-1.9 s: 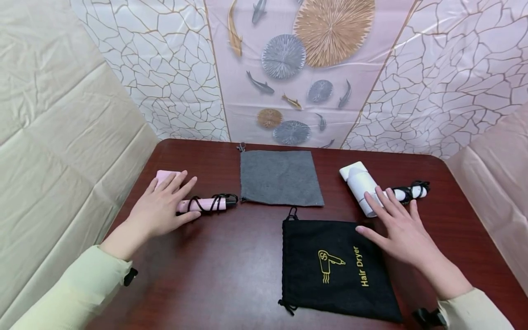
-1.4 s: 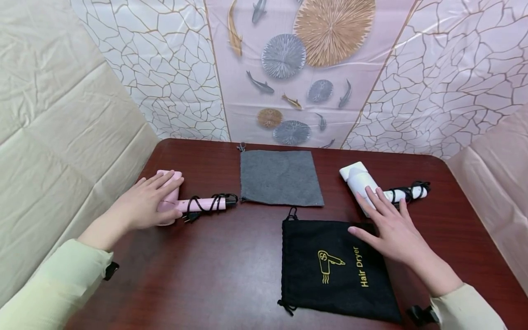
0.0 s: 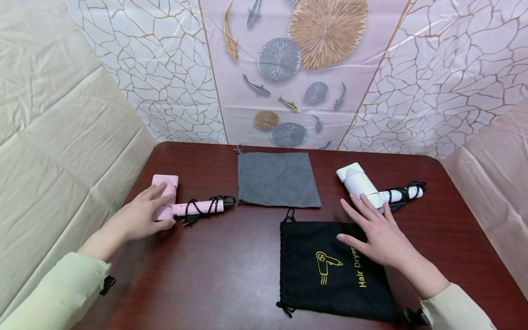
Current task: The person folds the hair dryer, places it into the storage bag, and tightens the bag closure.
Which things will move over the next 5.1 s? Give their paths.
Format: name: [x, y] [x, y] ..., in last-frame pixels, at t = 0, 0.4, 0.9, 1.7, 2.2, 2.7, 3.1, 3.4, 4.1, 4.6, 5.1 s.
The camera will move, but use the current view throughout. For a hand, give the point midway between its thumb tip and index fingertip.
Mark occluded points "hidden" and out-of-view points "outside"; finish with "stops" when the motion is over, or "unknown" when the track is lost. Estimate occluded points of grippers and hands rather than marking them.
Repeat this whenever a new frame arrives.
pink folding hair dryer: [172, 207] [175, 213] [181, 226] [182, 227] [184, 230] [194, 243] [198, 247] [201, 249] [218, 243] [238, 234] [251, 228]
left hand: [181, 208] [186, 215] [194, 226] [179, 219] [182, 225] [193, 244] [199, 251] [200, 251] [215, 246] [233, 238] [247, 234]
right hand: [344, 217] [339, 220] [338, 223] [336, 223] [335, 224] [333, 223] [332, 223] [329, 223] [316, 220] [299, 207] [292, 193]

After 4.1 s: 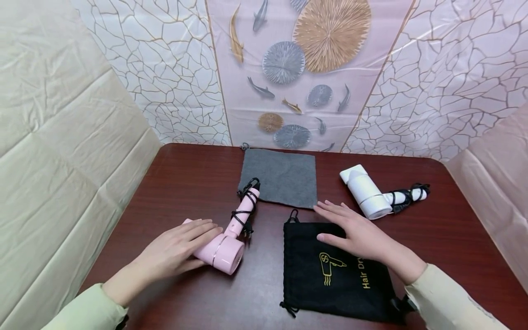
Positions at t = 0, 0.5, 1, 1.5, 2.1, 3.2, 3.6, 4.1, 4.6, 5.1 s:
pink folding hair dryer: [223, 242] [242, 233] [256, 228] [265, 225] [268, 222] [271, 217] [271, 217] [270, 218] [270, 222] [268, 225]
left hand: [220, 246] [237, 238] [252, 234] [259, 232] [265, 231] [271, 227] [270, 228] [269, 230] [272, 234] [271, 235]
right hand: [320, 220] [302, 208] [295, 194] [294, 186] [291, 179] [281, 171] [278, 172] [276, 173] [270, 182] [267, 183]

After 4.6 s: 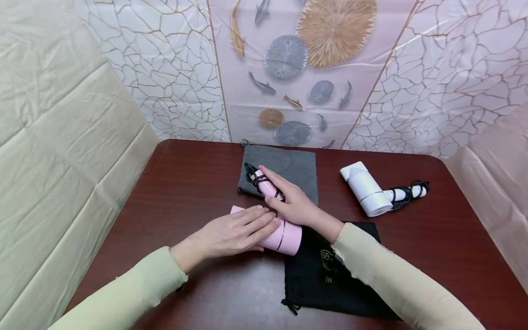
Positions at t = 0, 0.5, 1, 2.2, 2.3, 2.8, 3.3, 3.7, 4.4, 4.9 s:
pink folding hair dryer: [271, 220] [270, 222] [271, 223] [262, 225] [258, 224] [252, 233] [258, 233] [256, 232] stops
left hand: [274, 232] [272, 233] [273, 234] [266, 233] [263, 233] [258, 241] stops
right hand: [271, 179] [269, 180] [269, 181] [265, 190] [269, 190] [287, 196] [296, 205] [300, 207] [301, 203] [294, 198]

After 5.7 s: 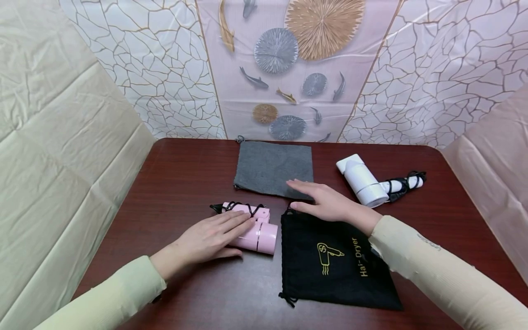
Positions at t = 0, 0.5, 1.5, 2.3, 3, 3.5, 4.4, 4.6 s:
gray drawstring storage bag: [274, 169] [274, 169] [274, 169] [274, 169] [274, 169] [263, 169] [245, 170] [241, 171]
left hand: [252, 237] [251, 235] [241, 180] [245, 170] [243, 176] [235, 181] [220, 189] [218, 190]
right hand: [295, 193] [293, 196] [281, 219] [267, 239] stops

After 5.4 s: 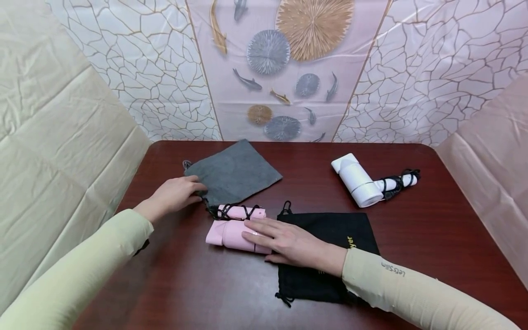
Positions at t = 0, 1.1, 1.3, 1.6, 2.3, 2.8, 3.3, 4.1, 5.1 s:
pink folding hair dryer: [241, 230] [241, 230] [240, 230] [242, 228] [255, 222] [263, 214] [268, 219] [274, 215] [273, 198]
gray drawstring storage bag: [233, 173] [232, 173] [233, 173] [233, 172] [227, 174] [216, 182] [230, 181] [242, 182] [240, 188]
left hand: [209, 195] [211, 183] [212, 177] [215, 168] [216, 155] [211, 162] [235, 169] [254, 174] [266, 180]
right hand: [260, 246] [260, 246] [259, 242] [259, 239] [270, 231] [278, 223] [285, 230] [289, 225] [285, 212]

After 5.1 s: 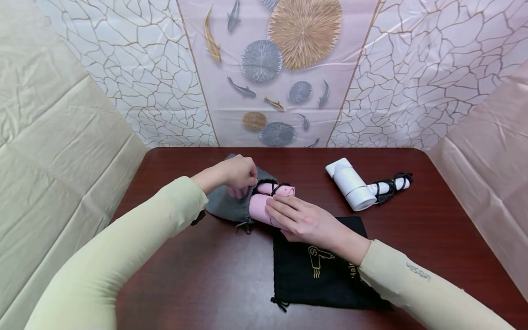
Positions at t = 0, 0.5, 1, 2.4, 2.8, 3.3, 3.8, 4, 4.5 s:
right hand: [280, 217] [272, 217] [268, 222] [272, 223] [275, 223] [278, 219] [274, 214] stops

